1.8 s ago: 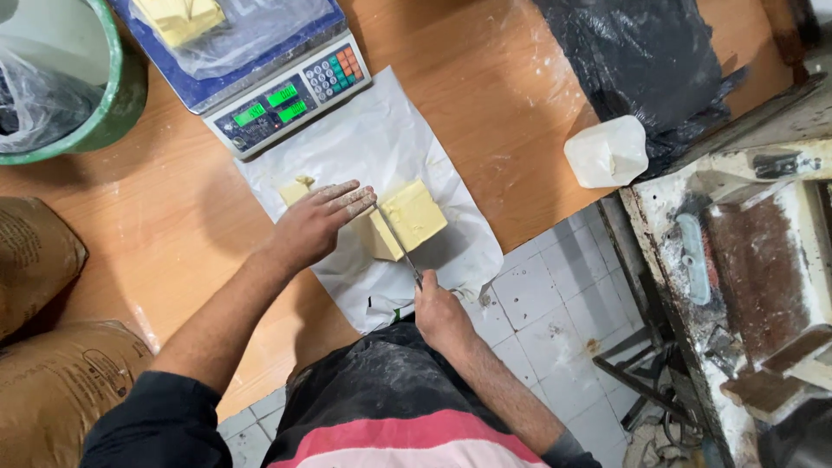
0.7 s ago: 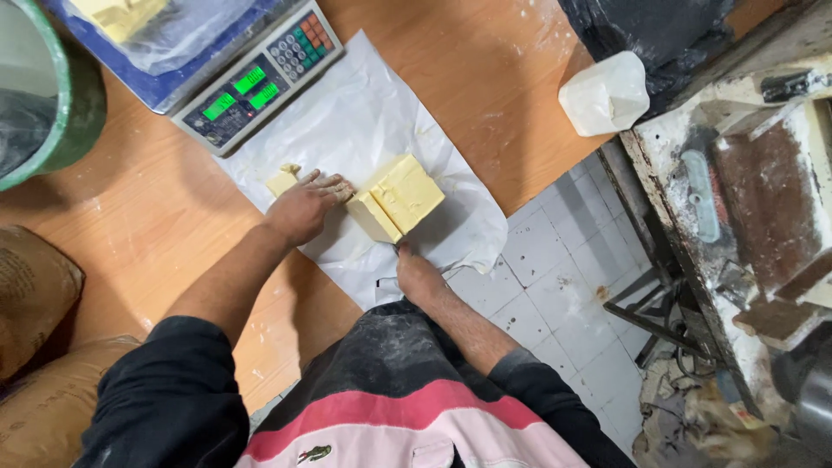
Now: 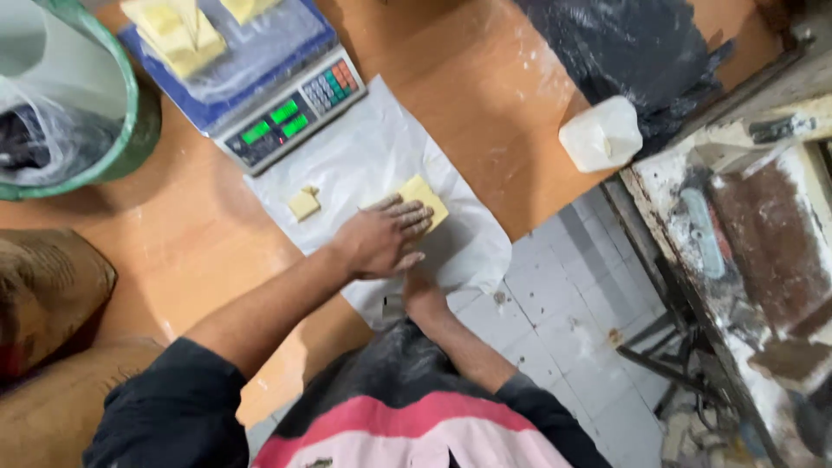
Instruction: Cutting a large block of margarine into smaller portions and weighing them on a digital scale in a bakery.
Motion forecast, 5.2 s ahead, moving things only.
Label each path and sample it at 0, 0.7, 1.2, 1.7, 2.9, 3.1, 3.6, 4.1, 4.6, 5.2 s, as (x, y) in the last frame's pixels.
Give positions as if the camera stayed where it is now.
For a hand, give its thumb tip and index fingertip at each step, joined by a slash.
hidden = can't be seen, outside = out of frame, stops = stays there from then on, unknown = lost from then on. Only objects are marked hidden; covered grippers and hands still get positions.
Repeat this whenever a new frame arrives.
kitchen knife with dark handle: (400, 270) (389, 279) (485, 319) (460, 261) (415, 249) (417, 250) (416, 247) (416, 250) (417, 258) hidden
first margarine slab: (359, 256) (327, 280) (340, 325) (324, 239) (351, 244) stops
second margarine slab, in square slices: hidden hidden hidden hidden hidden hidden hidden (390, 228) (390, 228) (376, 212)
left hand: (419, 259)/(426, 218) (341, 306)/(344, 278) (310, 334)/(324, 310) (325, 263)/(310, 250) (347, 257)/(325, 219) (355, 239)/(376, 199) (339, 211)/(383, 195) (334, 219)/(378, 202) (352, 221)/(382, 200) (396, 248)/(432, 204)
right hand: (409, 283)/(411, 263) (429, 311)/(431, 304) (505, 342)/(509, 332) (466, 294)/(472, 285) (430, 280)/(442, 278) (430, 279)/(441, 276) (429, 278)/(440, 273) (429, 277)/(438, 263) (423, 273)/(431, 263) (413, 272)/(414, 254)

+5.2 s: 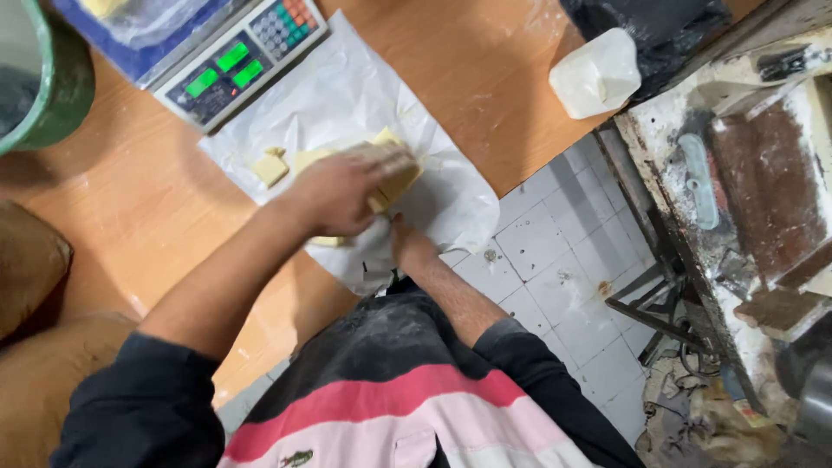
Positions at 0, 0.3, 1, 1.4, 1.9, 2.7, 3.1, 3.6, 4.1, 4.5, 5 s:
kitchen knife with dark handle: hidden hidden (438, 236) (522, 230) (434, 203) (414, 188) (421, 209) (416, 194) (428, 129) (423, 108) (382, 123)
second margarine slab, in square slices: (348, 168) (337, 157) (336, 251) (401, 240) (369, 167) (341, 170) (395, 140) (346, 107) (222, 15) outside (229, 111)
left hand: (370, 208)/(409, 157) (373, 221)/(407, 175) (270, 250)/(307, 230) (329, 236)/(359, 218) (357, 199)/(358, 175) (346, 187)/(334, 166) (420, 169)/(376, 123) (351, 119)/(337, 107) (227, 15)/(227, 22) outside (235, 115)/(225, 113)
right hand: (397, 233)/(398, 214) (388, 222)/(390, 216) (472, 262)/(475, 248) (582, 245)/(585, 230) (453, 261)/(461, 246) (433, 241)/(445, 233) (431, 241)/(443, 227) (443, 238)/(452, 230) (440, 163)/(447, 150) (434, 120)/(441, 109) (400, 130)/(395, 107)

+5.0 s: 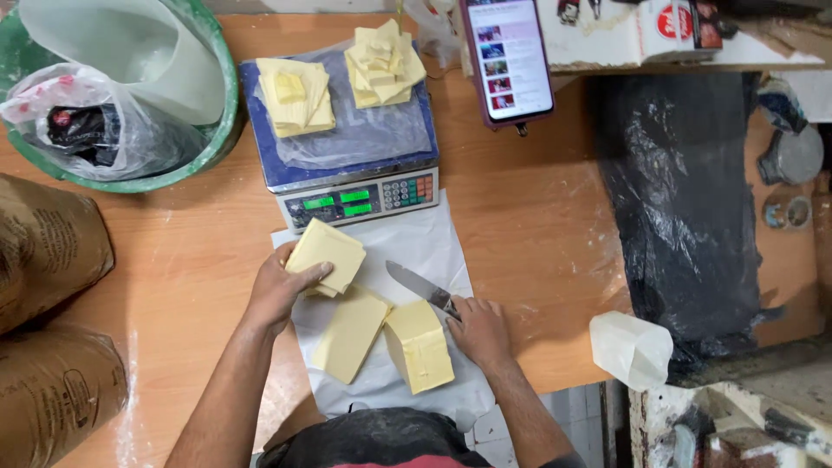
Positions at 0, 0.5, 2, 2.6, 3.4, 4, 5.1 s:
kitchen knife with dark handle: (434, 294) (408, 282) stops
second margarine slab, in square slices: (325, 257) (283, 267) (290, 283) (293, 284) (355, 196) (335, 201) (335, 197)
fanned stack of margarine slices: (382, 68) (382, 68) (399, 74) (375, 71) (384, 71) (396, 74) (397, 84)
left hand: (329, 268)/(319, 249) (283, 278)/(281, 259) (289, 289)/(286, 276) (292, 290)/(290, 275) (351, 220)/(354, 182) (331, 214)/(339, 188) (330, 210)/(340, 189)
right hand: (448, 320)/(454, 297) (413, 177)/(426, 141) (390, 87)/(428, 58) (334, 103)/(399, 52) (359, 104)/(409, 45) (375, 108)/(419, 46) (393, 89)/(416, 78)

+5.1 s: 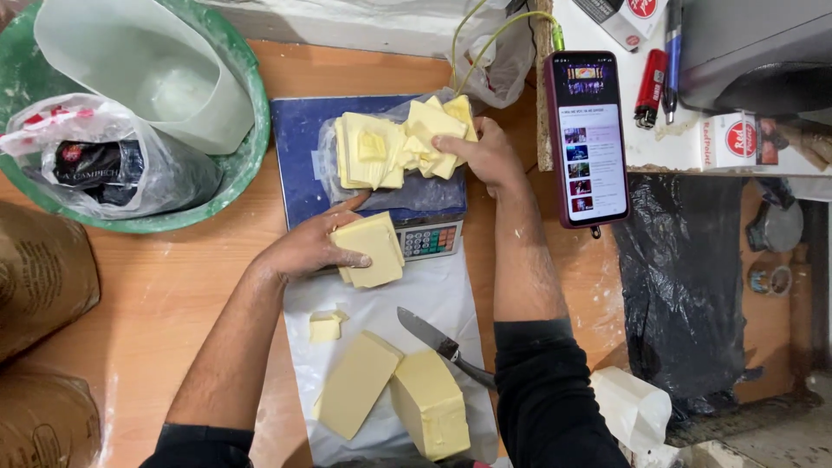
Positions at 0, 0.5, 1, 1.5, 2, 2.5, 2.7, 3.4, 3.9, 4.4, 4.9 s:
second margarine slab, in square slices: (369, 250) (369, 251) (366, 250) (367, 254) (352, 264) (353, 261) (345, 273) (357, 264) (351, 272) (377, 269) (371, 289)
fanned stack of margarine slices: (439, 137) (467, 151) (484, 158) (518, 195) (437, 296) stops
margarine slice stack with small square on top: (370, 151) (370, 151) (370, 151) (370, 151) (370, 151) (370, 151) (370, 151) (383, 157) (326, 141) (333, 143) (333, 143)
clump of small margarine offcuts: (416, 156) (431, 200) (431, 200) (431, 200) (431, 200) (458, 199) (494, 257) (443, 301) stops
clear plastic sheet: (397, 175) (397, 175) (397, 175) (397, 175) (397, 175) (397, 175) (397, 175) (406, 161) (396, 157) (378, 159) (385, 162)
left hand: (365, 264)/(373, 239) (367, 267)/(369, 239) (365, 266)/(370, 237) (366, 273)/(373, 237) (351, 287)/(358, 252) (351, 283)/(359, 248) (342, 293)/(350, 261) (354, 288)/(363, 246) (347, 295)/(357, 253) (366, 291)/(379, 245) (359, 308)/(379, 265)
right hand: (437, 143)/(456, 131) (487, 150)/(472, 135) (508, 160)/(482, 151) (534, 190)/(511, 178) (452, 296)/(461, 265) (448, 211)/(460, 188) (485, 266)/(499, 245) (391, 206)/(408, 116) (334, 188)/(310, 91) (401, 158)/(408, 123) (478, 97)/(485, 90)

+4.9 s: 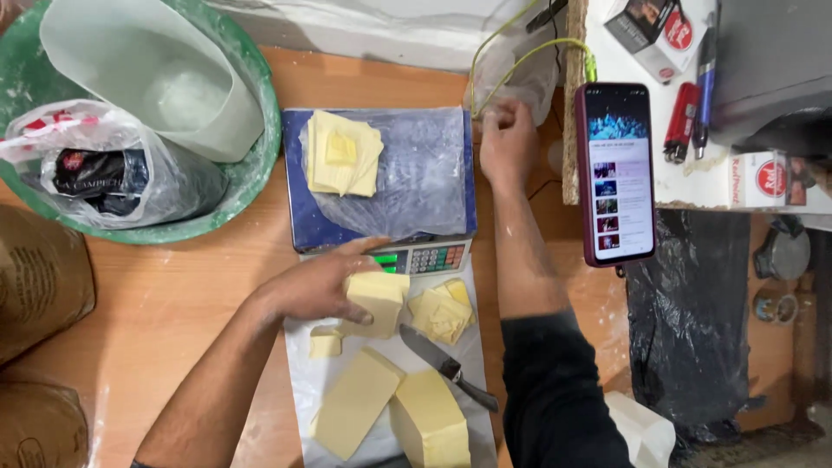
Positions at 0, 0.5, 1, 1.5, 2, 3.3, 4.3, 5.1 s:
first margarine slab: (358, 402) (358, 402) (358, 402) (358, 402) (358, 402) (358, 402) (358, 402) (341, 394)
second margarine slab, in square slices: (376, 304) (403, 252) (415, 242) (284, 387) (302, 408) (429, 176) stops
left hand: (364, 325)/(386, 280) (410, 276)/(409, 241) (419, 259)/(403, 211) (273, 412)/(267, 375) (294, 441)/(280, 400) (338, 428)/(314, 386) outside (326, 428)/(314, 397)
right hand: (494, 113)/(502, 106) (475, 209)/(477, 189) (480, 278)/(478, 214) (443, 305)/(449, 273) (442, 306)/(448, 272) (497, 268)/(515, 249) (473, 382)/(495, 343) (495, 421)/(499, 403)

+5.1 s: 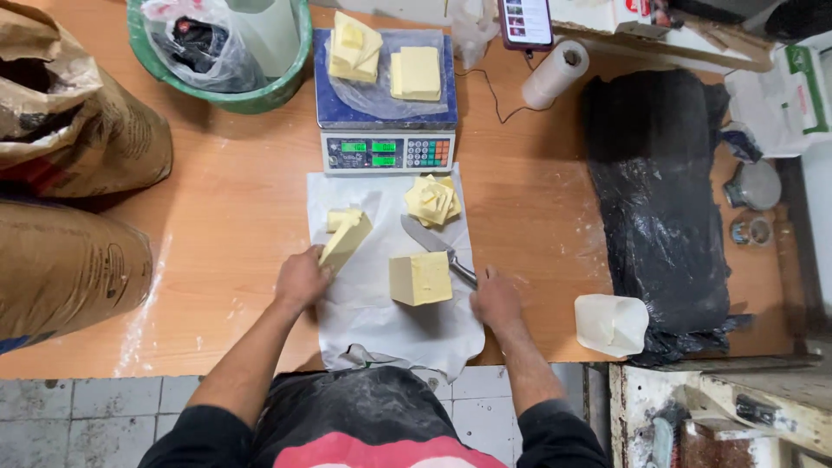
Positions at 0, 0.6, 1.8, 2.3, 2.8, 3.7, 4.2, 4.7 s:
kitchen knife with dark handle: (445, 252) (525, 282) (416, 292) (414, 294) (412, 296) (415, 287) (437, 310) (436, 299)
first margarine slab: (345, 242) (446, 276) (386, 245) (447, 263) (417, 68) (430, 56) stops
small margarine piece: (339, 220) (339, 220) (339, 220) (339, 220) (339, 220) (343, 213) (345, 209) (417, 104)
left hand: (332, 269)/(323, 250) (407, 282)/(419, 269) (377, 239)/(380, 230) (436, 283)/(448, 248) (422, 66)/(407, 53) (365, 239)/(372, 218) (343, 220)/(350, 210) (412, 117)/(411, 80)
right hand: (478, 290)/(481, 277) (510, 316)/(508, 319) (419, 326)/(428, 327) (417, 331)/(428, 316) (416, 329)/(427, 331) (418, 322)/(429, 325) (431, 348)/(442, 349) (432, 336)/(440, 335)

